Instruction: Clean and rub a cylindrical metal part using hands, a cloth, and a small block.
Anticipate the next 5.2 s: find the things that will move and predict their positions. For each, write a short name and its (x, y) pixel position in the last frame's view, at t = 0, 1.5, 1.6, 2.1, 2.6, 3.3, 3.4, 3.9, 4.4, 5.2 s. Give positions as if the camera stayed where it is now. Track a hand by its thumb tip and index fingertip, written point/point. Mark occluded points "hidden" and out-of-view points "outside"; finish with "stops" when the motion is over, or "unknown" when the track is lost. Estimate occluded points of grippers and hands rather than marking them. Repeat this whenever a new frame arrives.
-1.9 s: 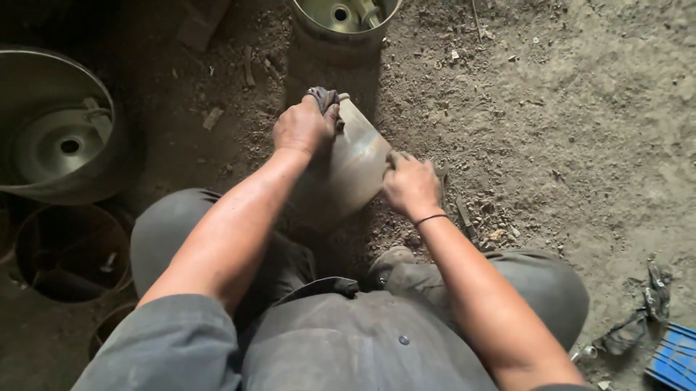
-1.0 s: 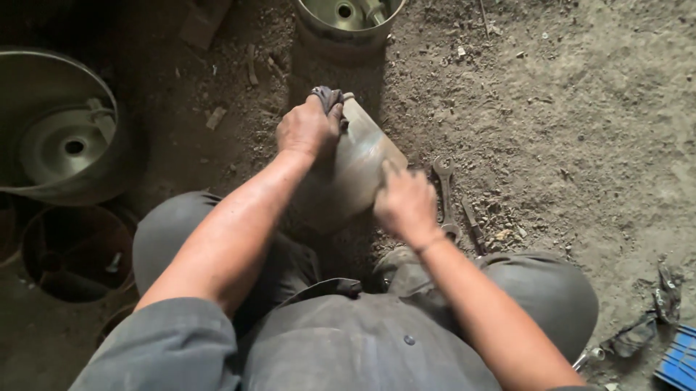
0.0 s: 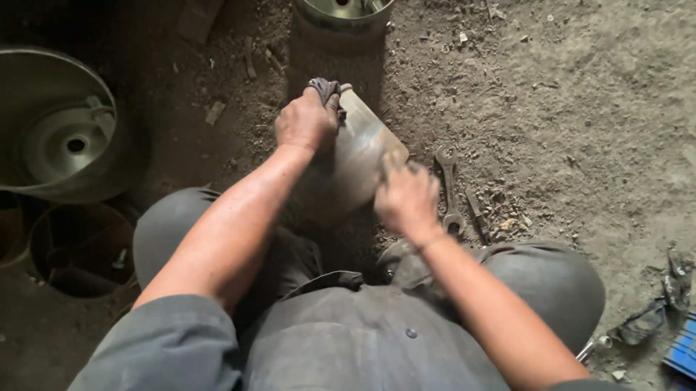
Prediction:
gray-purple cloth rag: (325, 92) (323, 92) (323, 89) (325, 93) (320, 96) (321, 103) (317, 94) (332, 72) (322, 108) (310, 89)
small dark abrasive block: (383, 174) (391, 156) (384, 165) (386, 167) (395, 155) (398, 159) hidden hidden hidden (375, 164)
left hand: (335, 96)/(315, 101) (335, 95)/(315, 101) (334, 93)/(313, 99) (336, 100)/(315, 105) (332, 104)/(309, 106) (331, 105)/(312, 107) (323, 96)/(311, 96) (359, 124)/(359, 105) (308, 137)/(308, 129) (326, 98)/(304, 102)
right hand: (382, 181)/(387, 149) (386, 165)/(390, 150) (383, 172)/(388, 153) (385, 170)/(390, 152) (391, 157)/(393, 153) (397, 159)/(401, 168) (401, 155)/(401, 170) (411, 148)/(407, 165) (402, 152)/(407, 151) (376, 188)/(378, 155)

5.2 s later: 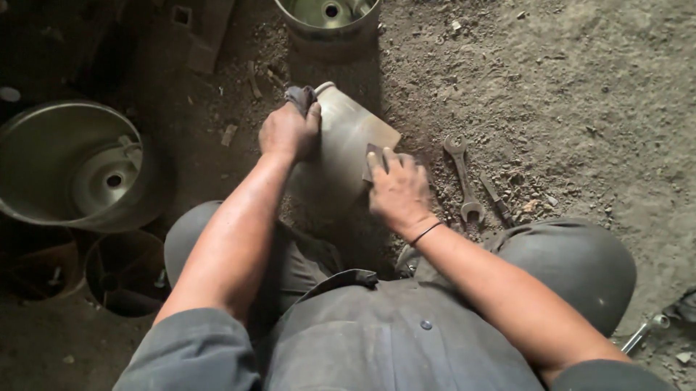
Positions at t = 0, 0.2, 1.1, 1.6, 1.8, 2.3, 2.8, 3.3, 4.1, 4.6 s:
small dark abrasive block: (373, 161) (375, 155) (353, 193) (378, 148) (358, 182) (365, 163) (364, 177) (373, 147) (366, 156) (375, 134)
right hand: (378, 184)/(375, 151) (380, 170)/(379, 138) (367, 200)/(361, 163) (379, 168)/(376, 142) (367, 192)/(365, 157) (366, 174)/(370, 150) (373, 181)/(376, 155) (372, 157)/(373, 139) (367, 166)/(366, 147) (373, 149)/(373, 140)

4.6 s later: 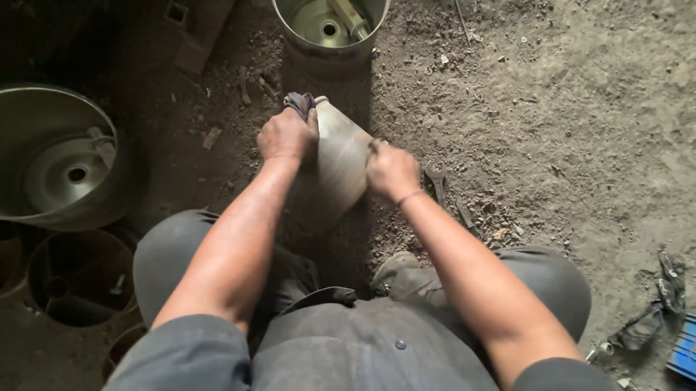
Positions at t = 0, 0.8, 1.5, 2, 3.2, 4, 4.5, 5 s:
gray-purple cloth rag: (299, 104) (302, 104) (302, 107) (302, 105) (304, 98) (299, 103) (296, 113) (306, 92)
small dark abrasive block: (373, 148) (379, 149) (373, 144) (369, 140) (394, 153) (393, 147) (391, 167) (377, 160)
left hand: (314, 111)/(298, 123) (315, 112)/(298, 123) (316, 112)/(299, 125) (316, 113)/(298, 125) (320, 107)/(301, 120) (313, 111)/(297, 124) (311, 123)/(293, 131) (319, 114)/(302, 99)
right hand: (370, 162)/(369, 153) (377, 161)/(376, 157) (371, 173)/(374, 145) (365, 155)/(368, 142) (384, 157)/(387, 160) (390, 146)/(390, 160) (388, 160)/(374, 167) (374, 168)/(379, 151)

